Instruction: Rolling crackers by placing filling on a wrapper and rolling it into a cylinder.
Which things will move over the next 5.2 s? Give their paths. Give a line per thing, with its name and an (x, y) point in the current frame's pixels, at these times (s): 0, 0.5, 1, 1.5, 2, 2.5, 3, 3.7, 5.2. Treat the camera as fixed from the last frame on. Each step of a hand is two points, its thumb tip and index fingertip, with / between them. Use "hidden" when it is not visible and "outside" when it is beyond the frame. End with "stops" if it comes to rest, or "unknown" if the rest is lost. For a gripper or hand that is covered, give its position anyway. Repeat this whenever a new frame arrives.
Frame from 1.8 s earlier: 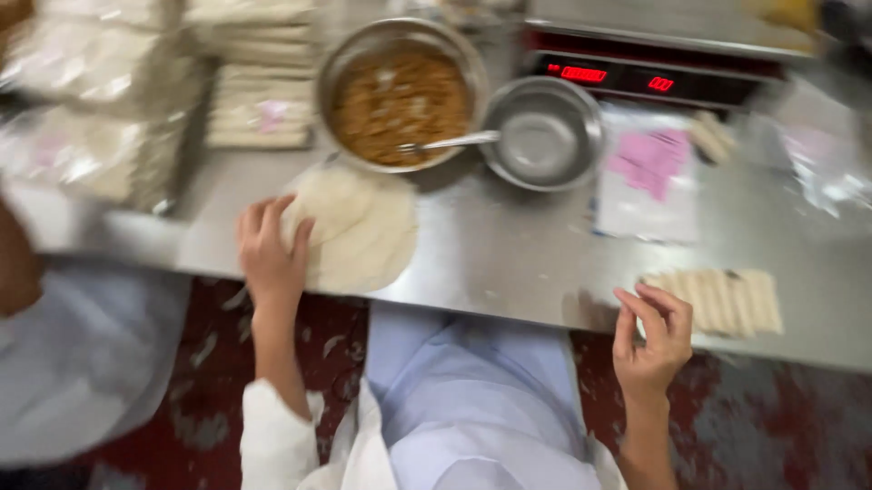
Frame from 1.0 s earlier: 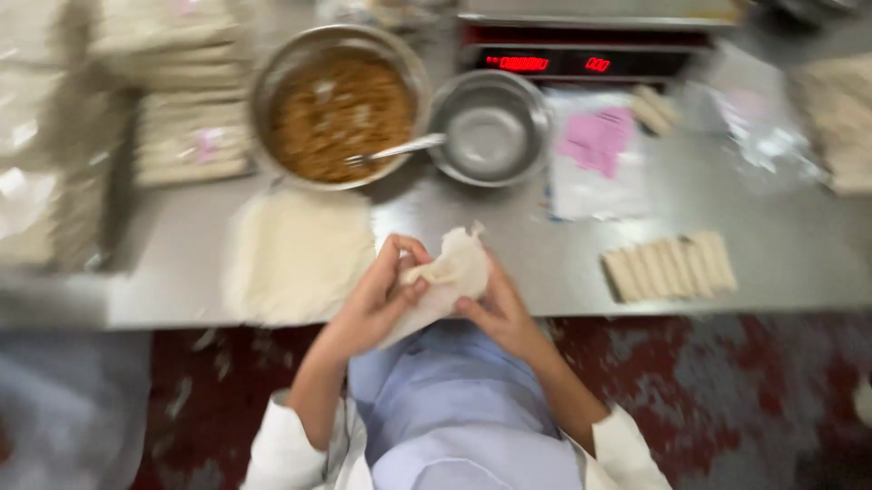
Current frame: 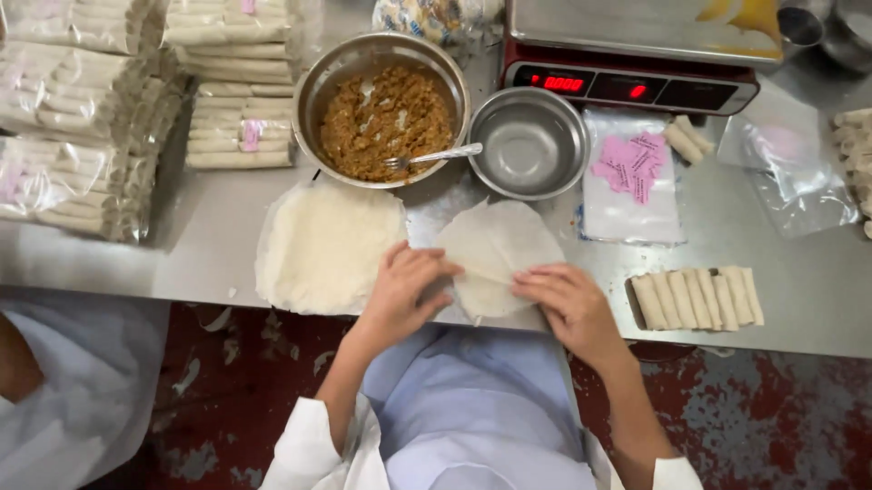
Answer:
metal fork: (435, 157) (435, 157) (435, 157) (435, 157) (435, 157) (429, 96) (396, 118) (419, 134) (543, 286)
left hand: (452, 304)/(457, 274) (478, 310)/(465, 305) (461, 282)/(464, 256) (471, 279)/(466, 245) (463, 272)/(465, 249) (469, 258)/(465, 226) (465, 260)/(462, 241) (464, 262)/(462, 245) (469, 314)/(460, 303)
right hand: (534, 292)/(512, 289) (533, 300)/(521, 292) (516, 192)/(521, 159) (473, 258)/(472, 214) (500, 208)/(495, 179) (453, 94)/(456, 96) (427, 107)/(424, 123) (433, 136)/(433, 129) (569, 294)/(574, 294)

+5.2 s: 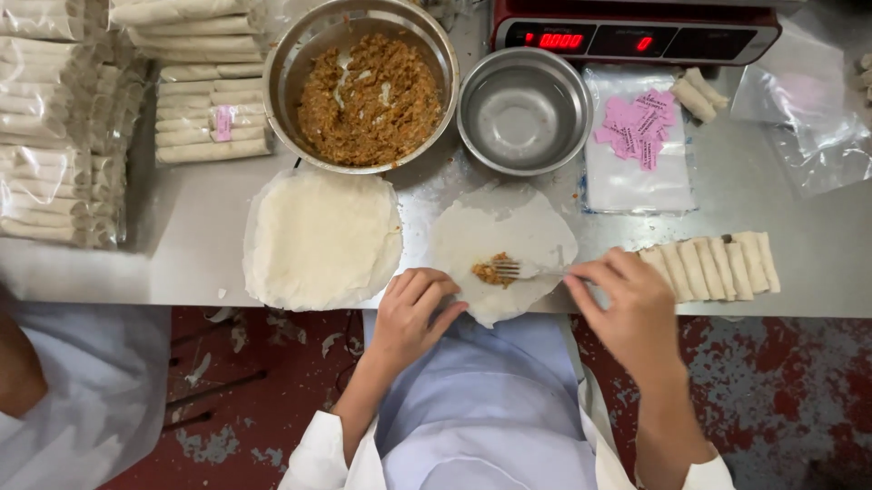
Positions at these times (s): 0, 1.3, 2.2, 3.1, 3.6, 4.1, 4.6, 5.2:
metal fork: (542, 271) (527, 276) (534, 257) (441, 105) stops
left hand: (466, 305)/(456, 294) (474, 312)/(468, 306) (476, 314)/(473, 309) (473, 242)/(464, 231) (488, 273)/(483, 264) (494, 263)/(490, 250) (471, 281)/(468, 249) (486, 251)/(486, 254)
right hand: (570, 277)/(574, 277) (555, 284)/(561, 285) (552, 249)/(545, 247) (517, 256)/(509, 241) (500, 275)/(497, 260) (500, 271)/(503, 254) (505, 281)/(521, 245) (518, 262)/(515, 255)

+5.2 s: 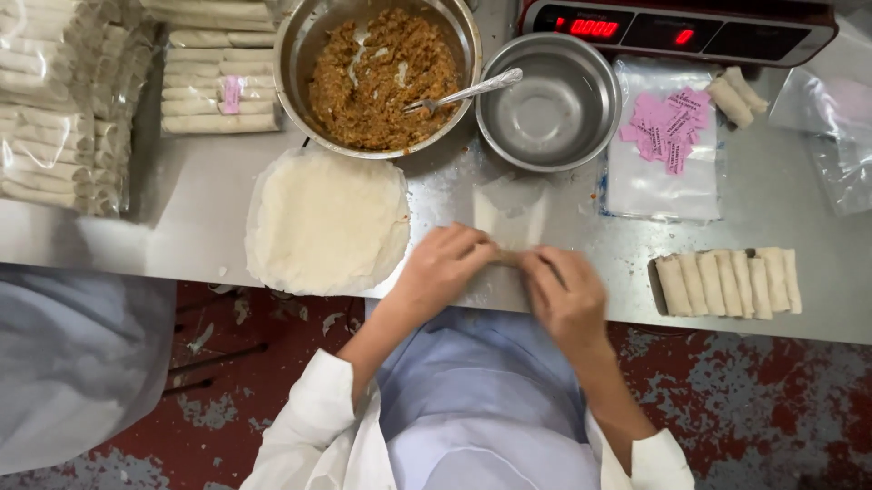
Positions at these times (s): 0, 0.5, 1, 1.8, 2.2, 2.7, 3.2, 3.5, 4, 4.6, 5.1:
thin round wrapper: (510, 245) (504, 241) (502, 238) (504, 227) (510, 215) (512, 199) (504, 226) (497, 297) (659, 289) (648, 292) (648, 292)
left hand: (495, 252)/(495, 255) (492, 265)/(496, 258) (497, 243)/(487, 242) (493, 200)/(487, 208) (495, 216)/(488, 208) (502, 194)/(496, 193) (499, 227)/(494, 221) (497, 324)/(494, 286) (643, 299)/(669, 263) (578, 277)/(585, 253) (275, 192)/(248, 174)
right hand: (527, 265)/(524, 257) (507, 258)/(502, 247) (507, 249)/(510, 244) (507, 226)/(511, 222) (514, 228)/(515, 214) (508, 208)/(515, 199) (509, 234)/(505, 221) (505, 311)/(505, 299) (648, 309)/(662, 302) (615, 328)/(637, 284) (660, 326)/(683, 304)

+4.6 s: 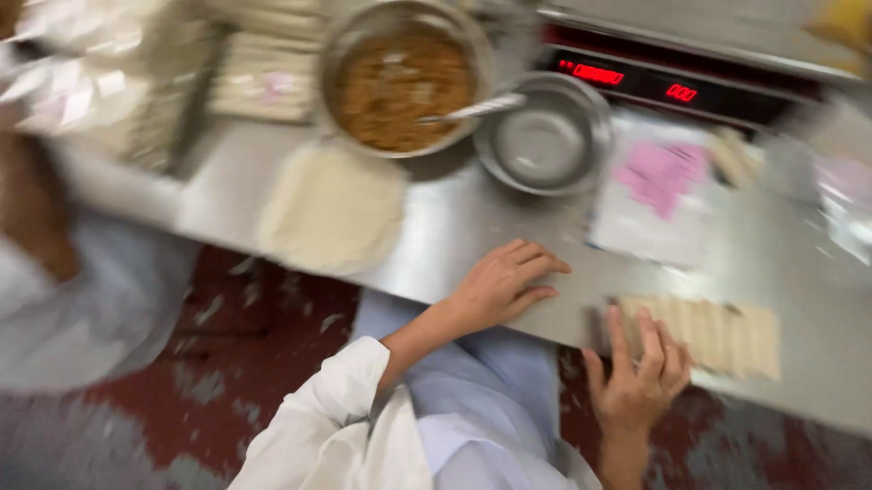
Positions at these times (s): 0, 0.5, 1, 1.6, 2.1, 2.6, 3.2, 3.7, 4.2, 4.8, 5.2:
thin round wrapper: (334, 208) (346, 207) (325, 209) (456, 255) (524, 248) (492, 288) (484, 254) stops
thin round wrapper: hidden hidden hidden (453, 253) (354, 210) (328, 204) stops
metal fork: (471, 110) (471, 110) (471, 110) (471, 110) (471, 110) (471, 110) (471, 110) (471, 110) (471, 110) (458, 116) (463, 63)
left hand: (556, 291)/(567, 271) (302, 171)/(282, 152) (322, 192)/(319, 178) (411, 245)/(416, 213) (325, 171)/(337, 162) (465, 241)/(469, 225) (446, 313)/(444, 300) (443, 252)/(445, 232) (453, 239)/(460, 215) (451, 242)/(451, 199) (450, 243)/(452, 207)
right hand: (586, 349)/(615, 311) (625, 349)/(650, 332) (434, 270)/(436, 235) (501, 223)/(495, 231) (563, 211)/(545, 214) (495, 232)/(496, 211) (496, 306)/(493, 286) (492, 181)/(513, 172) (468, 239)/(483, 198) (467, 122)/(476, 104) (473, 84)/(479, 94)

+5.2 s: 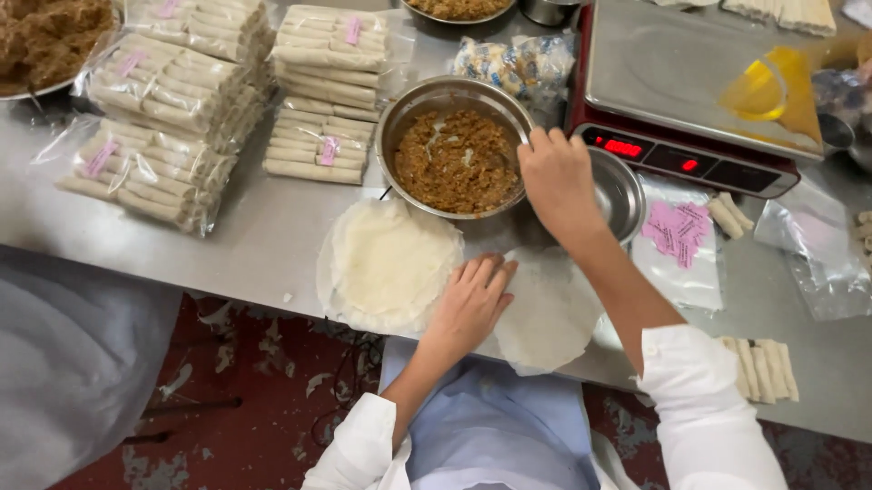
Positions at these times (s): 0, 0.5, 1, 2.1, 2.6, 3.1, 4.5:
thin round wrapper: (545, 309) (545, 309) (545, 309) (545, 309) (545, 309) (545, 309) (557, 294)
metal fork: (519, 139) (500, 183) (579, 257) (577, 330) (588, 334) (511, 185) (499, 189)
left hand: (513, 298)/(514, 264) (511, 297)/(513, 270) (515, 351)/(520, 325) (516, 360)/(516, 348) (513, 360)/(516, 348) (524, 362)/(518, 358) (396, 192)/(400, 191)
right hand: (527, 155)/(532, 164) (507, 187)/(514, 191) (598, 267)/(606, 265) (603, 343)/(600, 342) (612, 344)/(616, 344) (533, 190)/(524, 191) (564, 327)/(572, 309)

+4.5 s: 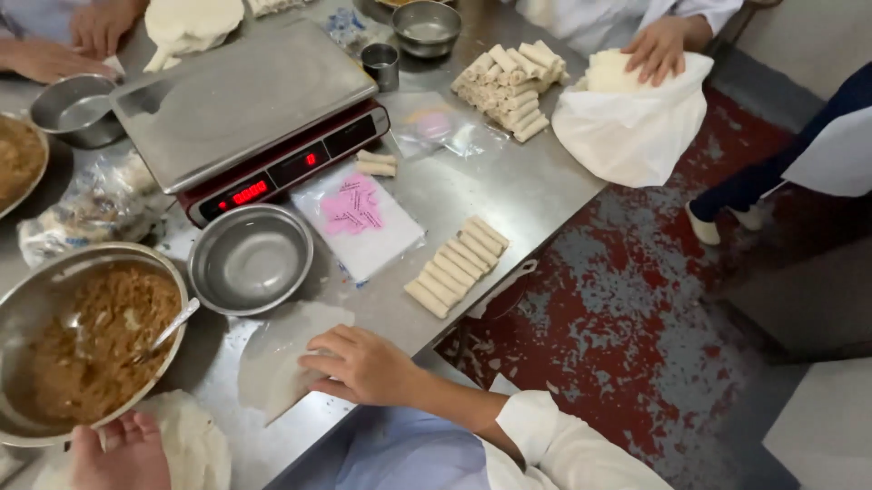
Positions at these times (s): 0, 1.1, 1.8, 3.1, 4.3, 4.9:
thin round wrapper: (289, 359) (312, 369) (305, 376) (291, 367) (292, 358) (290, 349)
left hand: (82, 421)/(89, 415) (318, 401)/(303, 397) (302, 426)/(273, 396) (292, 400)/(285, 390) (282, 369)/(282, 366) (269, 359)/(273, 355)
right hand: (308, 384)/(303, 362) (307, 400)/(306, 389) (321, 409)/(308, 360) (293, 389)/(288, 391) (287, 367)/(294, 359) (283, 348)/(285, 348)

